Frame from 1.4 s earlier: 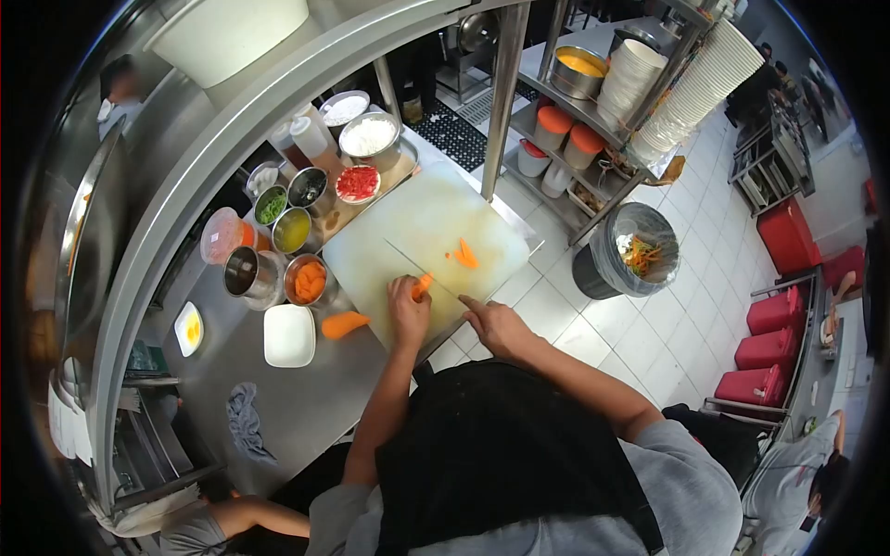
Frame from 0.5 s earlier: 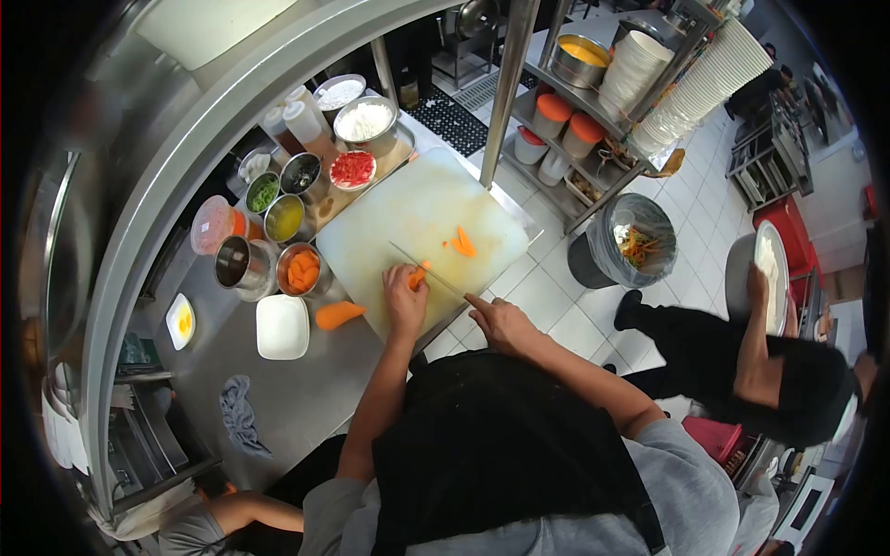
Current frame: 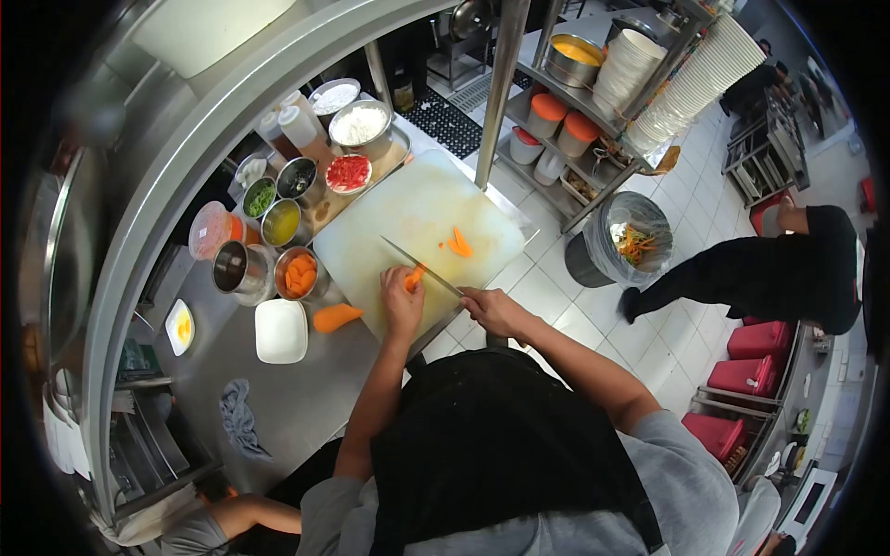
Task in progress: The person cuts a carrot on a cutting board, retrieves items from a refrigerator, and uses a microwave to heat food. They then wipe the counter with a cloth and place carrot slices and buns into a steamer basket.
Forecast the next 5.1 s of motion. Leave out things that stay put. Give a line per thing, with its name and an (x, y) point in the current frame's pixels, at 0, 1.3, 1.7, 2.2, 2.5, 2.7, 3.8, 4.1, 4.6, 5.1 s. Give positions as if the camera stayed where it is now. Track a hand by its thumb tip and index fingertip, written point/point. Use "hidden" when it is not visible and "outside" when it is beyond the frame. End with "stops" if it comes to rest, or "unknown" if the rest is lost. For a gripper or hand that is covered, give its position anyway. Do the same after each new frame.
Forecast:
chef's knife with yellow handle: (437, 277) (472, 297) (482, 307) (452, 297) (449, 297) (449, 297) (426, 282) (421, 276) (415, 270) (431, 273)
left hand: (418, 279)/(412, 269) (402, 280)/(394, 270) (397, 288)/(390, 280) (410, 294)/(406, 284) stops
right hand: (464, 298)/(458, 288) (507, 316)/(498, 320) (515, 325)/(511, 328) (480, 313)/(485, 321) (478, 314)/(485, 321) (477, 314)/(485, 321) (447, 296)/(456, 299) (437, 291)/(448, 296) (429, 285)/(437, 287) (450, 287)/(459, 295)

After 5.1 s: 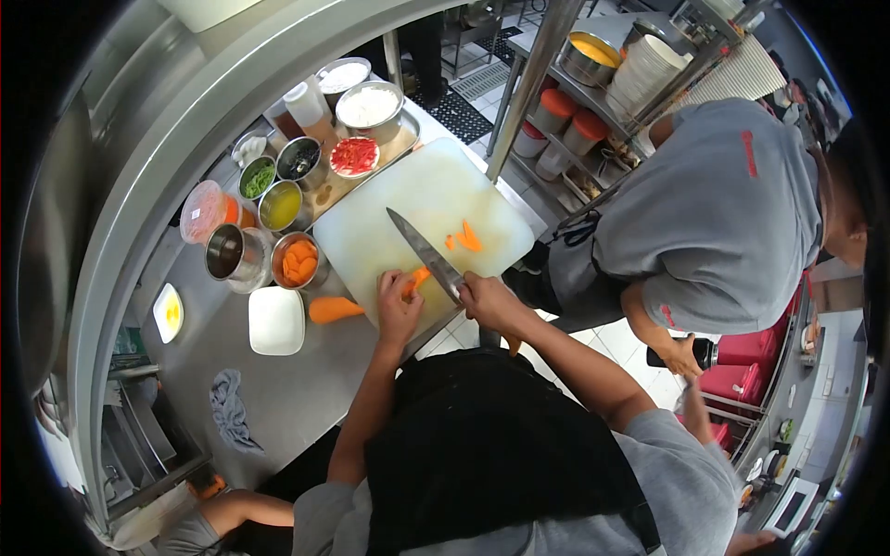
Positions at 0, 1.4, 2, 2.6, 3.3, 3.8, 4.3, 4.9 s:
chef's knife with yellow handle: (439, 267) (432, 268) (440, 262) (467, 240) (492, 259) (457, 281) (472, 278) (480, 304)
left hand: (414, 289)/(412, 277) (414, 288)/(412, 274) (413, 287)/(411, 276) (455, 244)/(447, 241) (439, 261)/(432, 241) (395, 277)/(388, 258) (402, 301)/(393, 289) (400, 300)/(395, 291)
right hand: (459, 282)/(467, 291) (440, 282)/(454, 288) (456, 273)/(457, 288) (487, 264)/(491, 276) (510, 287)/(515, 298) (486, 300)/(487, 306) (502, 290)/(509, 300) (509, 307)/(519, 317)

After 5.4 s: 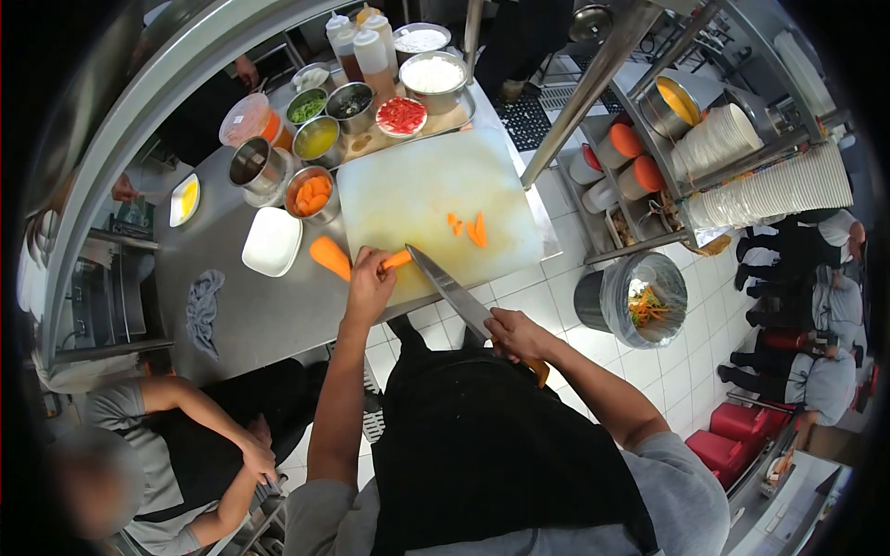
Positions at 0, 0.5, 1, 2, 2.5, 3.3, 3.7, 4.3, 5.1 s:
chef's knife with yellow handle: (462, 300) (447, 291) (426, 270) (418, 263) (412, 256) (410, 257) (444, 273) (448, 283) (430, 275)
right hand: (487, 316)/(495, 332) (468, 306)/(472, 321) (444, 287)/(445, 296) (433, 285)/(444, 295) (424, 277)/(436, 287) (424, 277)/(434, 286) (464, 290)/(473, 302) (468, 305)/(482, 317) (446, 296)/(455, 306)

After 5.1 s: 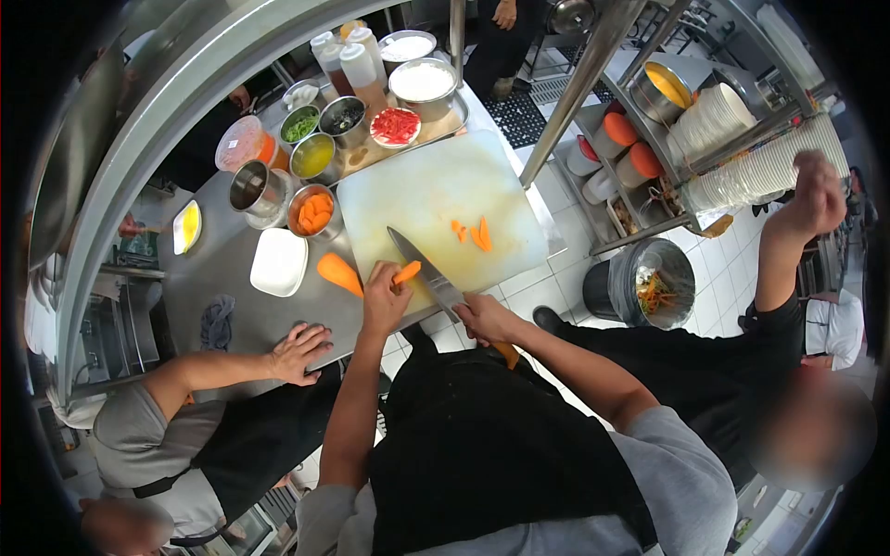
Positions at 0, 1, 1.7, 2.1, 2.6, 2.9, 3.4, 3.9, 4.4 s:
chef's knife with yellow handle: (438, 284) (471, 270) (512, 280) (488, 293) (477, 297) (472, 304) (470, 303) (467, 301) (475, 307)
left hand: (402, 280)/(400, 269) (456, 249)/(459, 251) (421, 258)/(411, 243) (410, 284)/(421, 267) (422, 276)/(416, 266) stops
right hand: (455, 303)/(465, 311) (498, 302)/(506, 313) (526, 312)/(528, 323) (507, 322)/(510, 316) (511, 342)/(504, 313) (508, 348)/(499, 320) (505, 348)/(498, 320) (501, 342)/(493, 316) (506, 328)/(494, 316)

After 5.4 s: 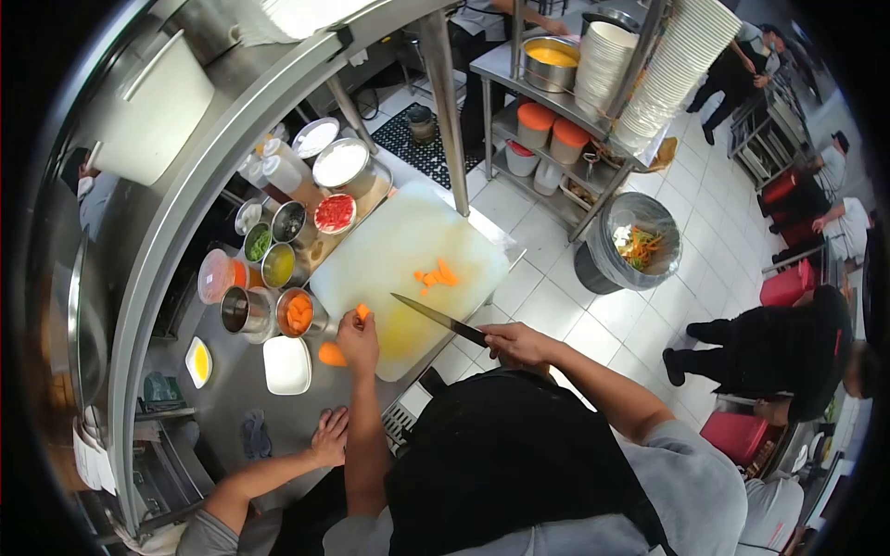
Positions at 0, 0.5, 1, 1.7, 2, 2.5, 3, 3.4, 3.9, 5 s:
chef's knife with yellow handle: (456, 325) (486, 288) (464, 301) (457, 301) (455, 301) (462, 302) (429, 301) (436, 287) (446, 288) (425, 299)
thin carrot piece: (362, 313) (363, 284) (367, 293) stops
thick peeled carrot: (331, 354) (331, 354) (331, 354) (340, 368) (374, 340) (405, 314) (413, 313) stops
left hand: (373, 311)/(365, 307) (372, 284)/(359, 282) (325, 365)/(316, 347) (343, 378)/(330, 354) (377, 345)/(361, 324) (414, 326)/(392, 310) (429, 325)/(409, 308) stops
right hand: (490, 335)/(480, 328) (517, 310)/(506, 298) (494, 316)/(487, 310) (487, 321)/(480, 307) (486, 322)/(481, 308) (488, 332)/(487, 314) (461, 334)/(460, 317) (465, 321)/(467, 307) (472, 322)/(474, 305) (456, 329)/(460, 318)

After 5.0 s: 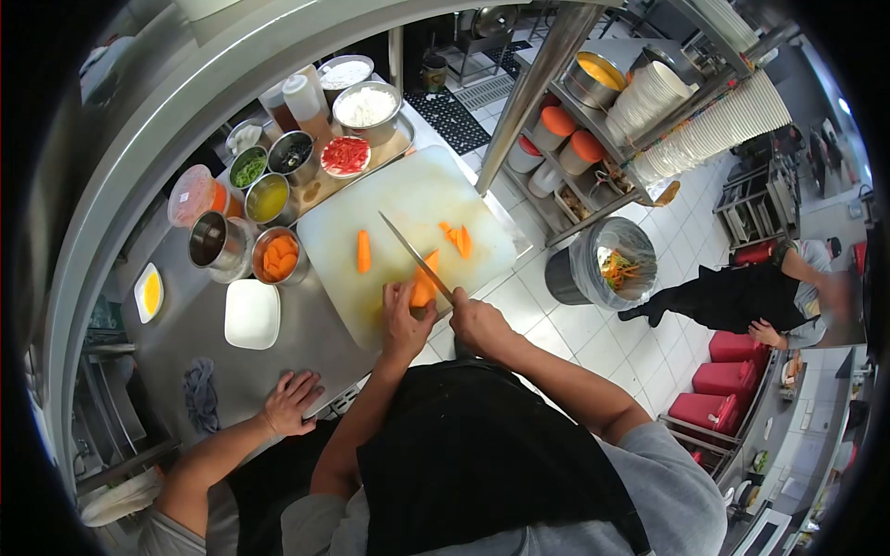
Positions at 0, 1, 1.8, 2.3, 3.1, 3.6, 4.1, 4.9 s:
chef's knife with yellow handle: (430, 271) (422, 267) (423, 266) (414, 263) (475, 253) (466, 260) (464, 275) (465, 293)
thick peeled carrot: (423, 285) (421, 285) (423, 287) (414, 287) (370, 291) (353, 298) stops
left hand: (433, 300)/(416, 276) (431, 300)/(412, 277) (433, 302)/(416, 280) (421, 299)/(406, 272) (383, 294)/(368, 267) (448, 276)/(447, 257) (447, 278)/(444, 264) (446, 277)/(445, 263)
right hand: (457, 310)/(462, 299) (453, 309)/(458, 301) (446, 306)/(452, 297) (438, 293)/(447, 288) (493, 291)/(499, 288) (487, 298)/(492, 288) (495, 319)/(499, 303) (501, 342)/(505, 331)

